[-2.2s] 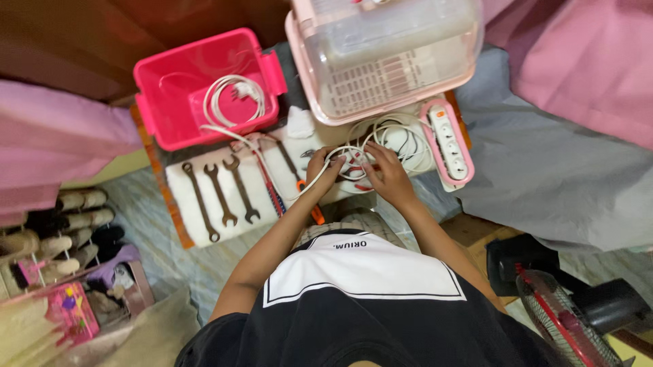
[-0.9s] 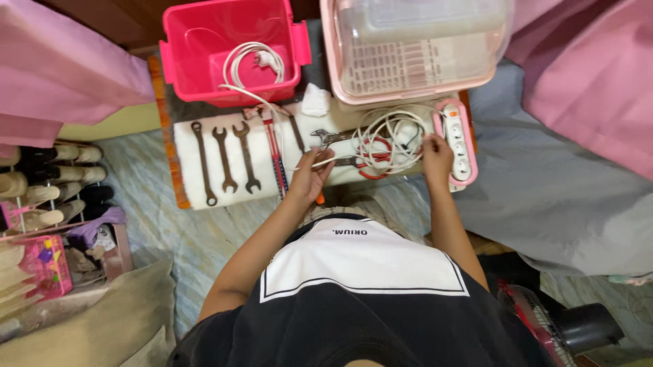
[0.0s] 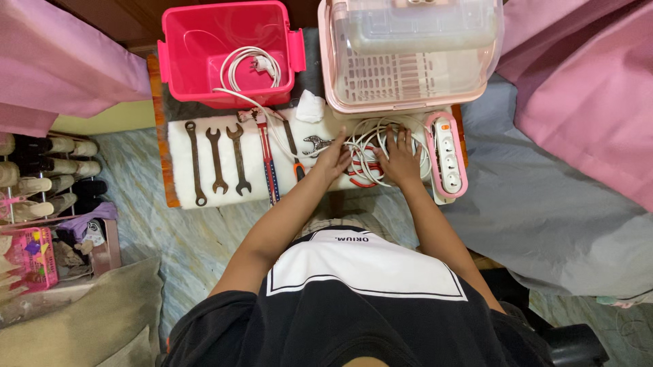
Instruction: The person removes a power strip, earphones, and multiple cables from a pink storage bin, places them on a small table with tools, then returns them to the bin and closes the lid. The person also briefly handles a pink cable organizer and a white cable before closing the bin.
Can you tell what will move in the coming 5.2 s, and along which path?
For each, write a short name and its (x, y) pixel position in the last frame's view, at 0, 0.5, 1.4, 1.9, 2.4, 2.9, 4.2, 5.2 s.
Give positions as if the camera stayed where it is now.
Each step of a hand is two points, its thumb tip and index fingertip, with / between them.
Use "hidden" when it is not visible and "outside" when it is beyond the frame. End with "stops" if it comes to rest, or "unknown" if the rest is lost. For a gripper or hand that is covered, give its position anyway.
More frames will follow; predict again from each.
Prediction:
white power cord with plug: (365, 151) (363, 147) (279, 160) (257, 78) (263, 84) (266, 85) (257, 84) (298, 111)
left hand: (343, 130)/(347, 139) (326, 166)/(337, 173) (216, 87)/(214, 78) (246, 73)/(240, 61) (255, 89)/(247, 77) (262, 86)/(250, 85) (255, 85)/(247, 87) (256, 108)/(262, 90)
right hand: (375, 150)/(390, 127) (376, 153)/(386, 132) (258, 103)/(257, 87) (247, 71)/(255, 68) (264, 86)/(272, 59) (271, 74)/(274, 69) (236, 90)/(248, 94) (316, 129)/(305, 128)

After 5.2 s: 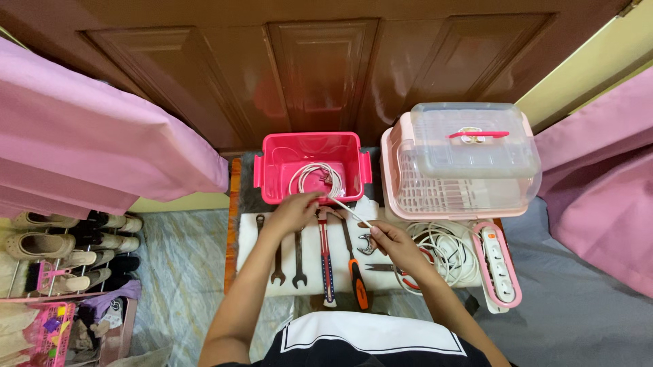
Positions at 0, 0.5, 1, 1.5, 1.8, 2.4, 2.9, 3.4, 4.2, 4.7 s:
white power cord with plug: (352, 212) (341, 233) (340, 238) (335, 237) (338, 239) (340, 239) (342, 244) (345, 245) (334, 257) (332, 259)
left hand: (316, 206)/(321, 192) (317, 210)/(323, 204) (321, 213)/(324, 210) (332, 233)/(330, 228) (331, 231)/(332, 228) (319, 219)/(323, 215) (302, 209)/(307, 205) (294, 198)/(303, 194) (295, 199)/(294, 188) (298, 203)/(297, 189)
right hand: (372, 231)/(360, 228) (363, 257)/(355, 251) (367, 265)/(363, 263) (352, 257)/(352, 259) (356, 256)/(353, 257) (370, 264)/(366, 263) (388, 275)/(386, 278) (396, 287)/(402, 289) (384, 274)/(391, 271) (371, 272)/(374, 260)

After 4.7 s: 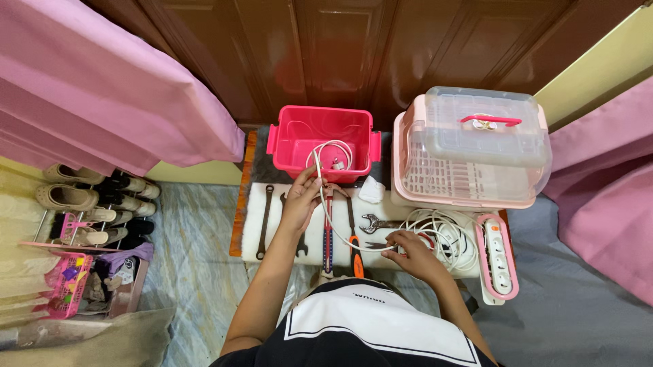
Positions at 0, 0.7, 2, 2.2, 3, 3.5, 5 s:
white power cord with plug: (345, 240) (333, 236) (318, 175) (322, 173) (320, 170) (319, 165) (323, 173)
left hand: (318, 180)/(318, 167) (315, 194)/(317, 178) (321, 168)/(317, 158) (314, 174)/(306, 167) (306, 155)/(307, 152) (303, 149)/(307, 147) (326, 181)/(321, 181)
right hand: (383, 255)/(387, 245) (373, 249)/(376, 240) (338, 161)/(344, 140) (337, 173)/(345, 152) (340, 181)/(348, 177) (335, 164)/(341, 165) (334, 159)/(343, 161)

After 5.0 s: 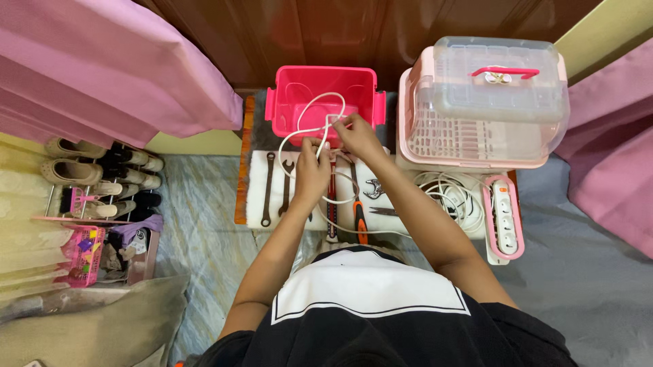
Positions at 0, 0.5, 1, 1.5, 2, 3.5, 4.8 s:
white power cord with plug: (324, 138) (357, 159) (375, 172) (372, 171) (400, 184) (323, 186) (356, 201)
left hand: (327, 145)/(322, 146) (360, 185)/(354, 183) (370, 207)/(365, 202) (332, 156)/(352, 161) (334, 138)/(342, 143) (308, 158)/(289, 148) (338, 187)/(335, 194)
right hand: (335, 123)/(345, 125) (350, 112)/(342, 117) (366, 111)/(359, 122) (384, 184)/(380, 197) (452, 233)/(467, 237) (378, 197)/(385, 182) (412, 190)/(416, 183)

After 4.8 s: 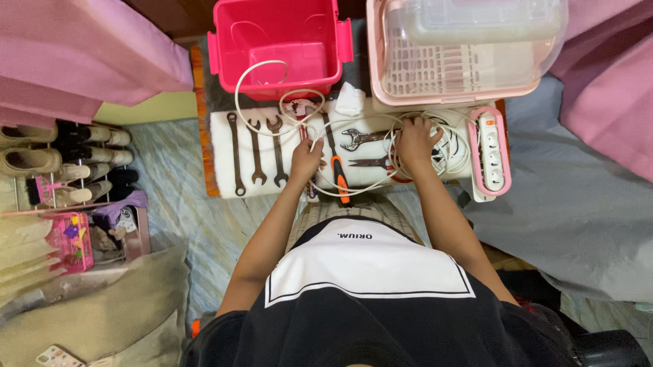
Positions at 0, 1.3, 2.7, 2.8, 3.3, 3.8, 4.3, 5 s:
white power cord with plug: (342, 153) (435, 129) (410, 151) (402, 150) (326, 128) (309, 110) (329, 113) (333, 125)
left hand: (321, 141)/(318, 149) (397, 140)/(386, 129) (339, 122)/(334, 115) (321, 118)/(316, 112) (288, 108)/(289, 102) (310, 114)/(309, 103) (333, 146)/(333, 137) (319, 134)/(318, 135)
right hand: (400, 133)/(404, 125) (520, 147)/(518, 146) (417, 147)/(454, 123) (409, 145)/(437, 118) (342, 123)/(342, 102) (301, 76)/(301, 90) (309, 54)/(305, 63) (344, 65)/(337, 74)

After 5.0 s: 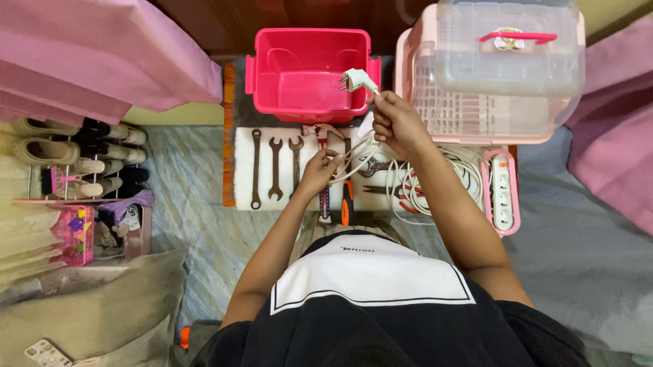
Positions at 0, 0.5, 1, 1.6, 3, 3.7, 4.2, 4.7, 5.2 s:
white power cord with plug: (362, 153) (393, 169) (421, 181) (422, 178) (442, 179) stops
hot pink storage bin: (312, 74) (312, 74) (312, 74) (312, 74) (320, 91) (317, 82) (319, 76) stops
left hand: (341, 157)/(339, 157) (362, 174)/(358, 150) (379, 169)/(373, 169) (384, 179)/(382, 167) (268, 106)/(259, 84) (265, 93)/(259, 73) (265, 81)/(261, 65) stops
right hand: (378, 98)/(371, 105) (413, 147)/(402, 147) (441, 174)/(440, 169) (448, 166)/(456, 157) (369, 112)/(382, 82) (366, 102)/(378, 73) (367, 91)/(377, 61) stops

